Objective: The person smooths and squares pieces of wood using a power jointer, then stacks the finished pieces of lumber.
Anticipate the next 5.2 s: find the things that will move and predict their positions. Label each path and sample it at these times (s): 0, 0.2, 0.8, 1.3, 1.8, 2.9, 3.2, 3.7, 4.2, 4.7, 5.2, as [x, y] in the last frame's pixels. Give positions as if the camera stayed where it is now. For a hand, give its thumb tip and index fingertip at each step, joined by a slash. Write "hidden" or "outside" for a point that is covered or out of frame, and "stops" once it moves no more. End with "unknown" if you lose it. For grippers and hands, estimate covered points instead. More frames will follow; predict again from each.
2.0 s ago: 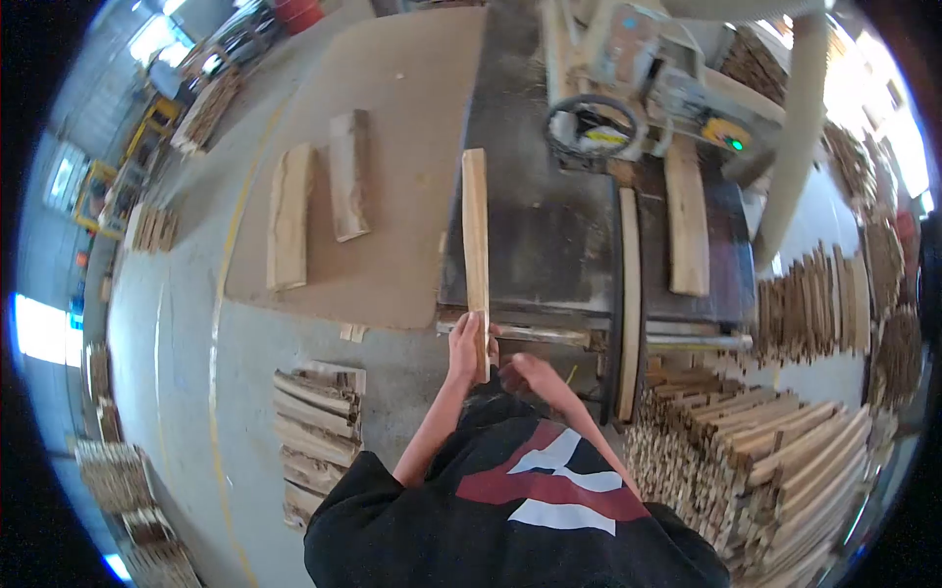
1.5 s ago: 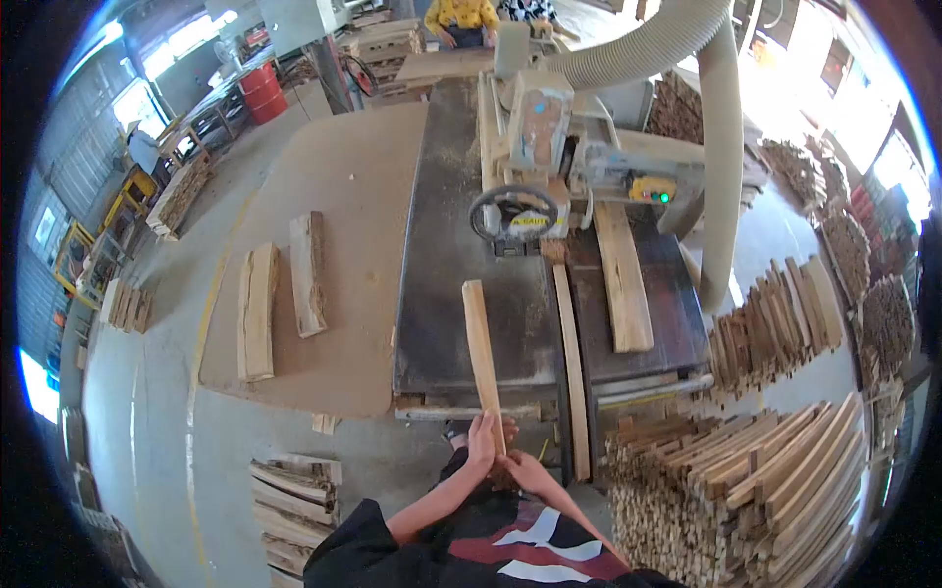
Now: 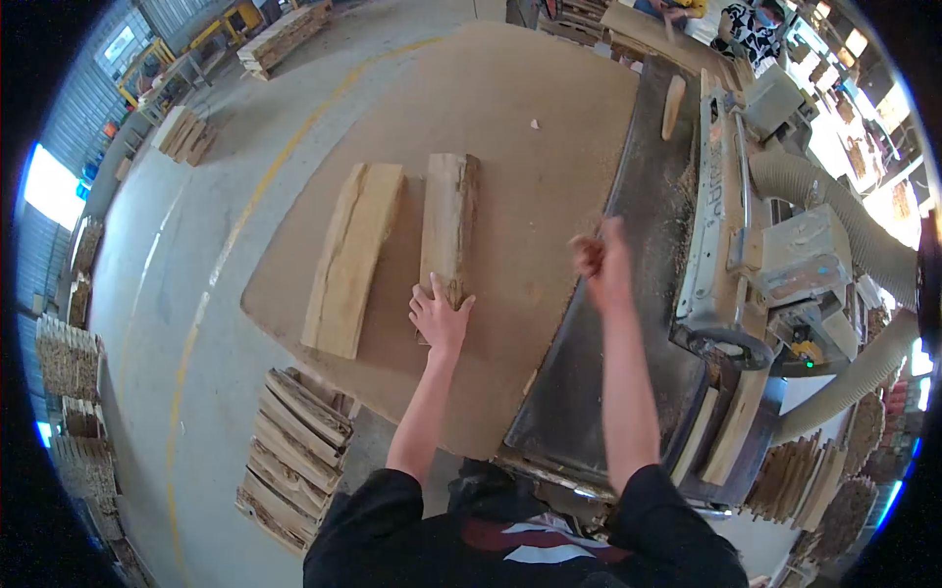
greyish bark-edged plank: [446, 235] [461, 285] [520, 421] [578, 478] [649, 444] [681, 367] [686, 347] hidden hidden hidden hidden
wide pale cracked plank: [353, 257] [353, 257] [353, 257] [353, 257] [353, 257] [353, 257] [352, 257] [535, 415] [598, 456] [567, 475] [570, 455]
left hand: [472, 304]/[432, 278] [474, 374]/[438, 344] [460, 472]/[425, 462] [569, 453]/[581, 411] [632, 494]/[620, 471] [522, 290]/[505, 265] [372, 311]/[322, 285] [505, 477]/[535, 462] [583, 497]/[588, 490] [580, 523]/[610, 526] [486, 475]/[496, 463]
right hand: [615, 222]/[594, 220] [539, 360]/[531, 357] [627, 480]/[622, 464] [600, 516]/[601, 505] [618, 522]/[605, 506] [690, 395]/[678, 404] [699, 361]/[688, 364] [584, 492]/[576, 481] [612, 540]/[619, 527] [609, 572]/[611, 556] [579, 537]/[570, 529]

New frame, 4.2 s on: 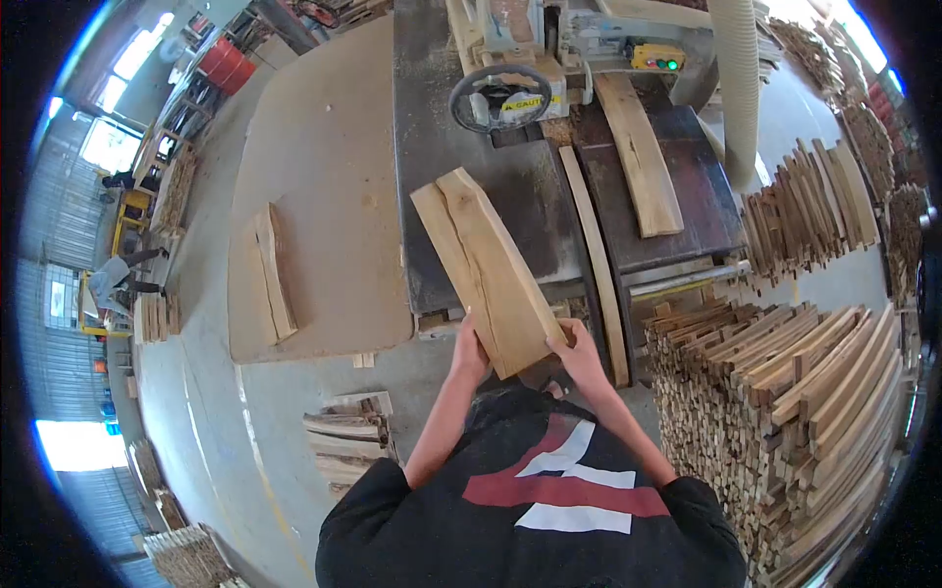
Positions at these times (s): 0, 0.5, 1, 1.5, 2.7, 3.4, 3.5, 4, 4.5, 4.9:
wide pale cracked plank: [487, 272] [439, 297] [461, 286] [524, 261] [524, 168] hidden hidden hidden hidden hidden
tapered yellowish plank: hidden hidden hidden hidden [401, 83] [435, 188] [464, 208] [562, 243] [535, 172] [511, 156]
left hand: [470, 307]/[492, 305] [460, 324]/[484, 309] [406, 347]/[417, 335] [511, 297]/[477, 299] [453, 126]/[426, 116] [441, 253]/[460, 248] [489, 292]/[482, 275] [565, 279]/[559, 252] [537, 163]/[529, 147] [363, 188]/[354, 177]
right hand: [549, 339]/[554, 323] [512, 357]/[517, 343] [509, 353]/[505, 354] [562, 350]/[555, 343] [550, 189]/[539, 207] [472, 259]/[480, 262] [487, 310]/[494, 295] [576, 333]/[561, 341] [550, 224]/[542, 240] [537, 167]/[530, 185]

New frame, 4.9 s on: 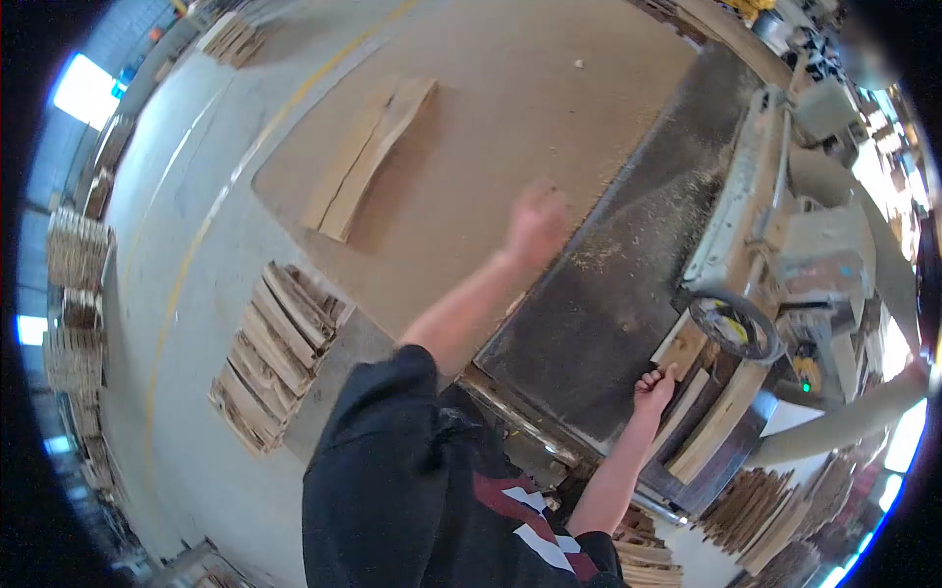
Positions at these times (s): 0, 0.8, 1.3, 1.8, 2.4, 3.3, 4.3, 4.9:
wavy-edged cracked plank: [368, 157] [404, 284] [531, 357] [586, 405] [638, 375] [711, 304] hidden hidden
left hand: [562, 221]/[569, 204] [411, 356]/[401, 348] [515, 447]/[507, 408] [558, 472]/[575, 445] [630, 421]/[641, 391] [386, 388]/[381, 377] [299, 392]/[295, 397] [300, 348]/[283, 360]
right hand: [679, 364]/[662, 371] [550, 410]/[571, 400] [539, 473]/[564, 459] [543, 496]/[544, 487] [609, 451]/[585, 458] [689, 317]/[679, 324] [310, 340]/[323, 312] [311, 322]/[333, 306]

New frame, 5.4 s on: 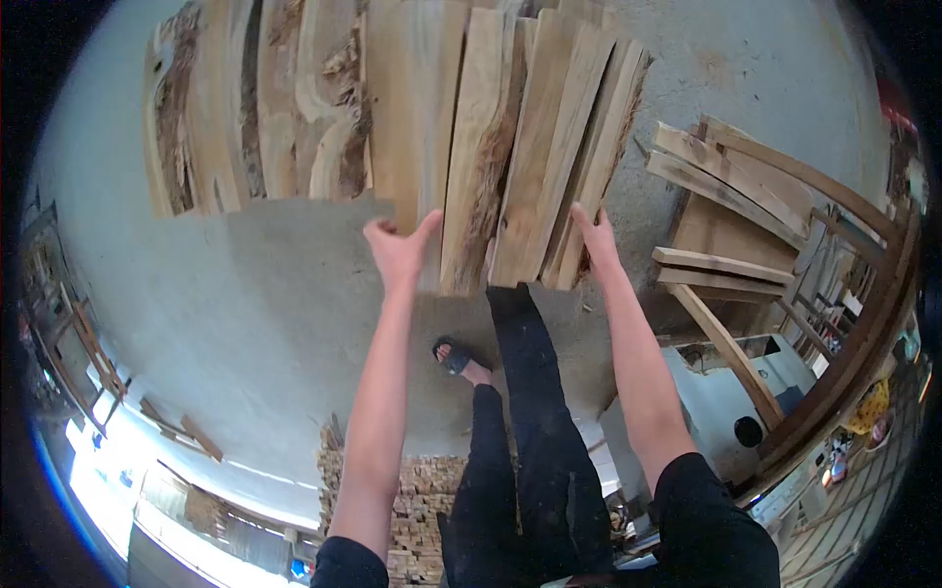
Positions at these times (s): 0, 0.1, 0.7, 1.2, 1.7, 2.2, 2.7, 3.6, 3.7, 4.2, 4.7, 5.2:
large bundle of rough planks: [500, 154] [507, 153] [510, 168] [498, 167] [465, 183] [468, 192] [496, 209] [790, 447] [795, 442] [813, 442] stops
bundle of pale and grey planks: hidden hidden hidden hidden hidden hidden hidden [448, 61] [448, 61] [448, 61] [438, 107] [437, 157]
left hand: [434, 214]/[388, 218] [436, 224]/[417, 225] [404, 202]/[431, 206] [441, 215]/[419, 203] [453, 258]/[423, 239] [427, 235]/[414, 226] [463, 291]/[443, 263] [844, 499]/[843, 469] [851, 496]/[855, 477] [460, 354]/[429, 319] [430, 174]/[409, 122] [367, 236]/[330, 228]
right hand: [575, 203]/[588, 205] [584, 203]/[579, 206] [557, 228]/[582, 226] [554, 230]/[588, 230] [534, 259]/[574, 253] [542, 256]/[548, 253] [599, 328]/[601, 312] [788, 541]/[781, 522] [803, 524]/[802, 515] [722, 449]/[714, 426] [440, 119]/[477, 93] [440, 207]/[491, 180]

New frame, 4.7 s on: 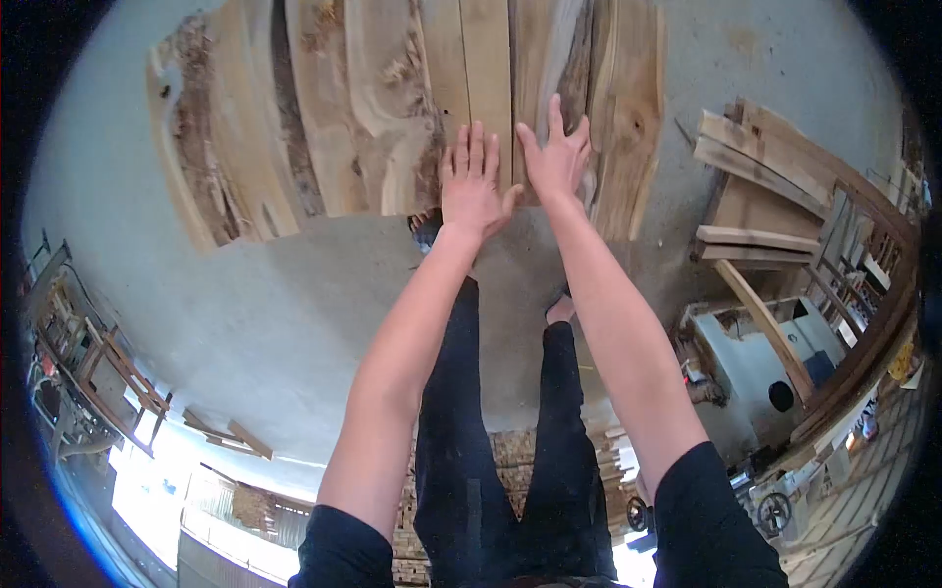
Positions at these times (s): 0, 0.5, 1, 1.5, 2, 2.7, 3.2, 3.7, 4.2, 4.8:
bundle of pale and grey planks: [508, 110] [505, 159] [500, 215] [780, 367] [863, 384] [859, 376] stops
bundle of wide brown and grey planks: hidden hidden hidden hidden hidden [626, 83] [588, 108] [572, 134] [558, 161] [853, 325]
left hand: [518, 187]/[492, 135] [445, 246]/[403, 239] [495, 306]/[479, 281] [711, 579]/[717, 546] [844, 456]/[858, 435] [574, 216]/[543, 199] [558, 141]/[513, 103] [554, 198]/[526, 197] [550, 207]/[525, 210] [828, 498]/[838, 469]
right hand: [522, 130]/[556, 102] [523, 215]/[569, 186] [561, 250]/[575, 267] [784, 507]/[764, 490] [824, 540]/[824, 530] [694, 259]/[692, 245] [640, 140]/[645, 142] [625, 198]/[656, 195] [628, 232]/[637, 222] [829, 512]/[837, 474]

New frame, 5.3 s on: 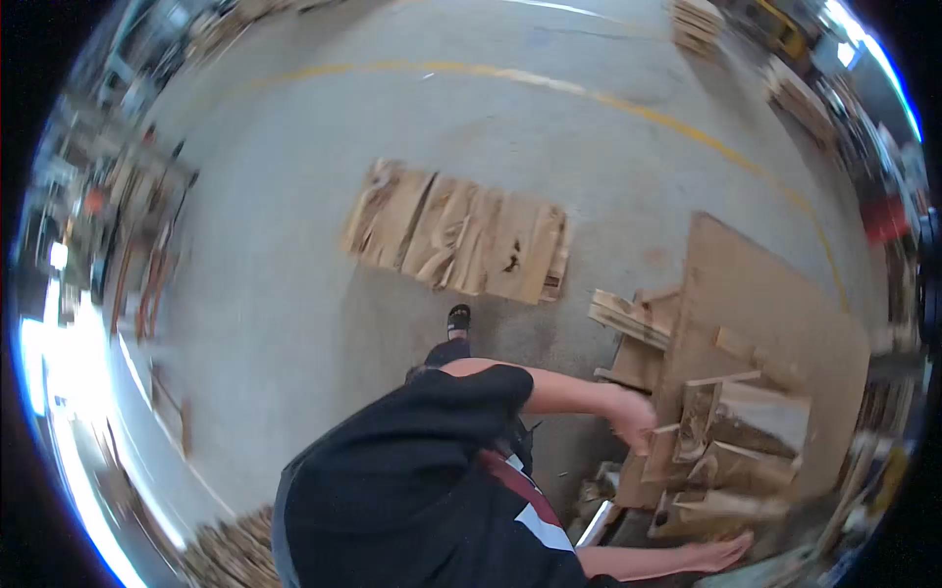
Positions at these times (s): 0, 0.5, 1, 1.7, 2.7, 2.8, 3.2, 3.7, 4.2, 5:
bundle of knotty bark-covered planks: [377, 209] [377, 209] [377, 209] [365, 229] [363, 230] [366, 229] [432, 219] [717, 380] [763, 421] [732, 536]
pale straight plank: hidden [407, 218] [407, 218] [399, 236] [390, 242] [392, 242] [460, 245] [702, 450] [584, 584] [589, 586]
left hand: [640, 454]/[630, 434] [375, 286]/[371, 287] [355, 225]/[342, 224] [348, 253]/[348, 258] [344, 253]/[346, 258] [344, 253]/[346, 258] [382, 244]/[382, 239] [671, 354]/[701, 318] [733, 417]/[753, 395] outside
right hand: [749, 539]/[751, 532] [525, 340]/[534, 335] [383, 226]/[411, 230] [369, 257]/[385, 262] [367, 261]/[374, 264] [369, 261]/[376, 263] [415, 271]/[423, 269] [633, 468]/[638, 469] outside/[566, 583] outside

